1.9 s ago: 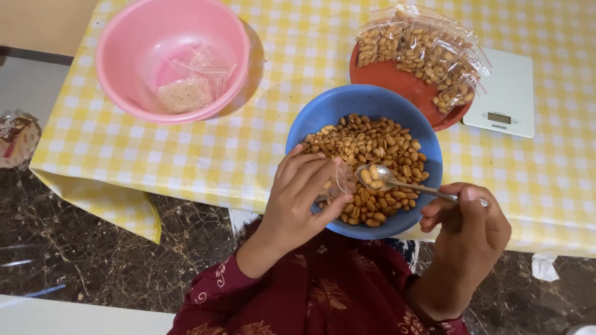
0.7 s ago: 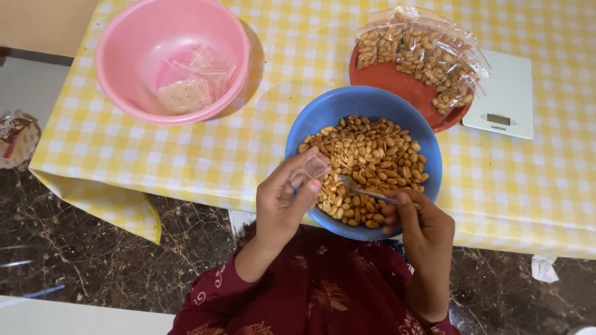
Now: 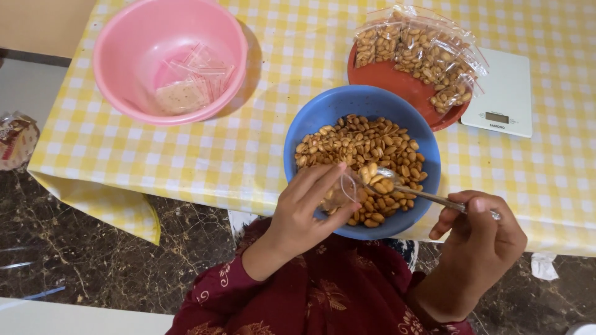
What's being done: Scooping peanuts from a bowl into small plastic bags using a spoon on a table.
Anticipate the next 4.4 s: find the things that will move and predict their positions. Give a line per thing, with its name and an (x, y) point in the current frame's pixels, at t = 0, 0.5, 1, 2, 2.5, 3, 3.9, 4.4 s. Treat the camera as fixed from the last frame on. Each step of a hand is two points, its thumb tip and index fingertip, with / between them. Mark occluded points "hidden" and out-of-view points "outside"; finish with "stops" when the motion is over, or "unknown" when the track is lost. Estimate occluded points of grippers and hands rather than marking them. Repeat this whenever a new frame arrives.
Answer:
metal spoon: (425, 195) (377, 214) (378, 211) (421, 207) (400, 212) (403, 210) (405, 212) (398, 220)
small clear zip bag of peanuts: (341, 191) (339, 194) (345, 205) (353, 196) (353, 196) (352, 191) (360, 198) (357, 202)
left hand: (357, 203)/(342, 166) (358, 205)/(341, 171) (361, 230)/(353, 180) (342, 213)/(343, 176) (344, 208)/(342, 176) (335, 196)/(336, 167) (339, 202)/(347, 166) (344, 208)/(342, 199)
right hand: (477, 201)/(453, 201) (401, 223)/(382, 216) (408, 211)/(389, 207) (483, 230)/(453, 216) (455, 233)/(432, 219) (460, 238)/(437, 223) (468, 235)/(442, 221) (457, 243)/(433, 227)

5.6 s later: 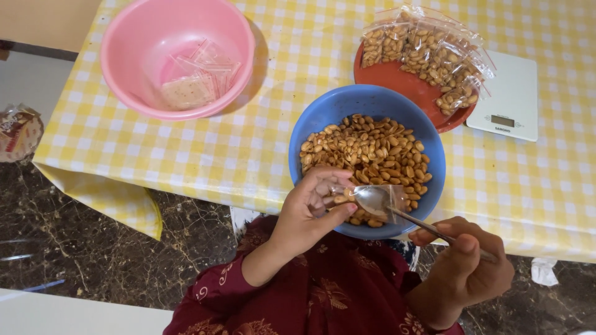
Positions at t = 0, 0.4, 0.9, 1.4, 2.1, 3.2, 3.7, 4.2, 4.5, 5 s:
metal spoon: (419, 223) (426, 231) (424, 234) (422, 233) (404, 199) (429, 196) (430, 181) (447, 193) (411, 183) (395, 185)
small clear zip bag of peanuts: (367, 199) (371, 206) (374, 207) (373, 210) (325, 182) (325, 189) (340, 205) (320, 201) (302, 182) (316, 175)
left hand: (355, 208)/(350, 175) (357, 207)/(353, 182) (356, 211)/(356, 192) (350, 208)/(351, 189) (314, 177)/(309, 185) (320, 177)/(349, 169) (341, 192)/(344, 191) (302, 187)/(333, 184) (279, 170)/(314, 163) (300, 161)/(330, 154)
right hand: (471, 232)/(444, 229) (484, 241)/(455, 238) (478, 242)/(446, 237) (477, 250)/(446, 238) (439, 206)/(423, 204) (472, 197)/(450, 197) (483, 172)/(458, 181) (538, 238)/(505, 212) (434, 189)/(425, 182) (425, 179)/(408, 184)

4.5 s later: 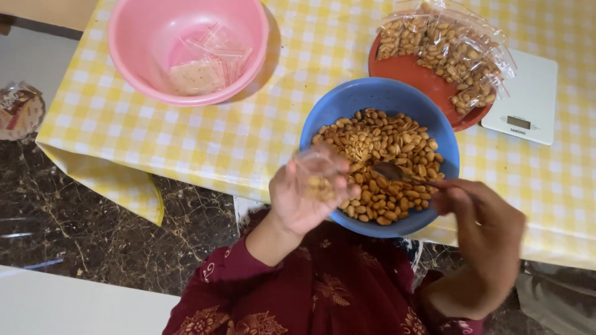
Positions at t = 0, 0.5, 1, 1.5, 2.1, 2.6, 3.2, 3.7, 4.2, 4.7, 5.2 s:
metal spoon: (426, 182) (408, 183) (457, 178) (439, 174) (459, 182) (406, 167) (415, 170) (458, 184) (452, 187) (431, 181) (447, 184)
small clear zip bag of peanuts: (318, 177) (332, 171) (339, 176) (352, 189) (346, 190) (335, 177) (329, 174) (351, 188) (352, 192) (342, 187) (341, 180)
left hand: (294, 164)/(332, 158) (316, 155)/(347, 150) (337, 162)/(359, 155) (348, 173)/(360, 172) (343, 180)/(356, 177) (327, 172)/(343, 161) (322, 166)/(334, 154) (350, 182)/(357, 173) (347, 177)/(369, 180) (352, 190)/(360, 174) (325, 150)/(363, 166)
right hand: (450, 190)/(441, 182) (440, 179)/(422, 183) (505, 179)/(490, 182) (500, 176)/(469, 173) (540, 214)/(510, 198) (434, 164)/(419, 168) (450, 164)/(435, 167) (518, 186)/(500, 194) (515, 210)/(486, 196) (462, 187)/(460, 188) (486, 191)/(480, 185)

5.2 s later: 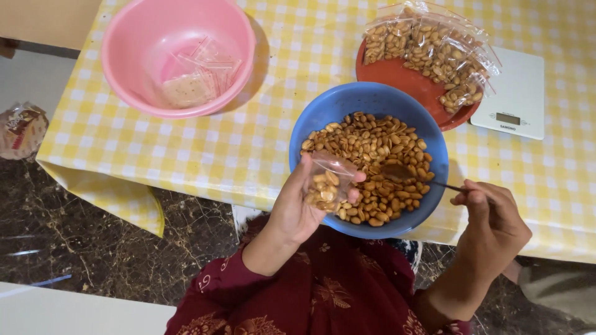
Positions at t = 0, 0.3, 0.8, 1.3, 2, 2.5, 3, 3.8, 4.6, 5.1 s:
metal spoon: (436, 183) (412, 179) (401, 189) (446, 192) (437, 193) (399, 176) (393, 182) (431, 187) (426, 207) (416, 208)
small clear zip bag of peanuts: (327, 184) (326, 186) (327, 181) (337, 190) (339, 197) (323, 185) (322, 184) (342, 193) (350, 199) (352, 204)
left hand: (310, 156)/(347, 169) (311, 158)/(348, 167) (314, 163)/(341, 155) (337, 176)/(357, 170) (336, 178)/(362, 178) (312, 161)/(341, 165) (310, 160)/(340, 158) (344, 172)/(364, 175) (366, 203)/(371, 190) (370, 207)/(377, 200)
right hand: (474, 189)/(468, 183) (445, 187)/(434, 184) (429, 187)/(422, 185) (503, 201)/(480, 198) (512, 228)/(488, 214) (430, 177)/(415, 178) (425, 178)/(410, 178) (494, 192)/(468, 193) (492, 237)/(469, 215) (484, 235)/(456, 218)

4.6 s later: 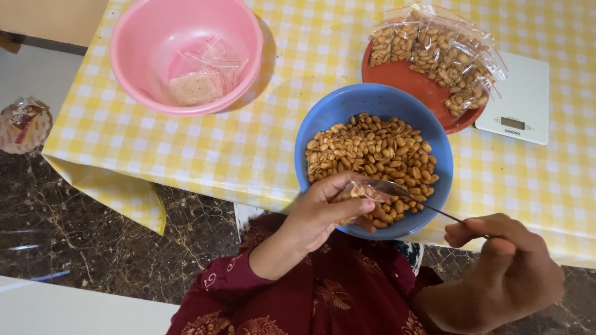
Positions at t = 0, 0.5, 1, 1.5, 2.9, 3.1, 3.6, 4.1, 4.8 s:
metal spoon: (432, 208) (422, 210) (422, 213) (450, 204) (432, 224) (438, 229) (428, 210) (440, 186) (402, 160)
small clear zip bag of peanuts: (356, 199) (357, 205) (360, 211) (361, 213) (358, 208) (357, 214) (363, 227) (357, 209) (400, 127)
left hand: (372, 204)/(376, 192) (376, 208)/(382, 202) (379, 210)/(376, 219) (376, 215)/(381, 196) (377, 219)/(377, 192) (377, 229)/(379, 201) (380, 234)/(384, 215) (377, 210)/(378, 199) (419, 114)/(421, 105)
right hand: (500, 240)/(476, 218) (491, 238)/(463, 220) (497, 240)/(467, 222) (538, 242)/(508, 223) (499, 235)/(480, 242) (508, 240)/(479, 234) (474, 185)/(456, 199) (484, 172)/(467, 177) (530, 125)/(537, 118)

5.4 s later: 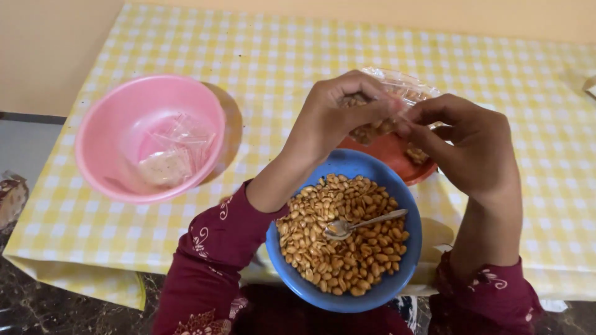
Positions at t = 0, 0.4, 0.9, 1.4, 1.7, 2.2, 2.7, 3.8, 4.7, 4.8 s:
small clear zip bag of peanuts: (372, 118) (381, 104) (374, 101) (370, 105) (368, 104) (364, 116) (369, 114) (420, 125) (420, 134) (420, 134)
left hand: (397, 108)/(388, 115) (389, 93)/(389, 86) (382, 89)/(383, 89) (386, 96)/(384, 86) (384, 98)/(377, 67) (377, 103)/(385, 46) (381, 98)/(390, 55) (276, 89)/(290, 57) (187, 117)/(189, 112) (186, 147)/(182, 132)
right hand: (404, 127)/(404, 123) (408, 107)/(419, 107) (402, 102)/(406, 107) (399, 107)/(404, 112) (389, 110)/(393, 111) (389, 112)/(391, 113) (398, 107)/(396, 108) (438, 119)/(428, 125) (406, 211)/(397, 198) (404, 222)/(400, 208)

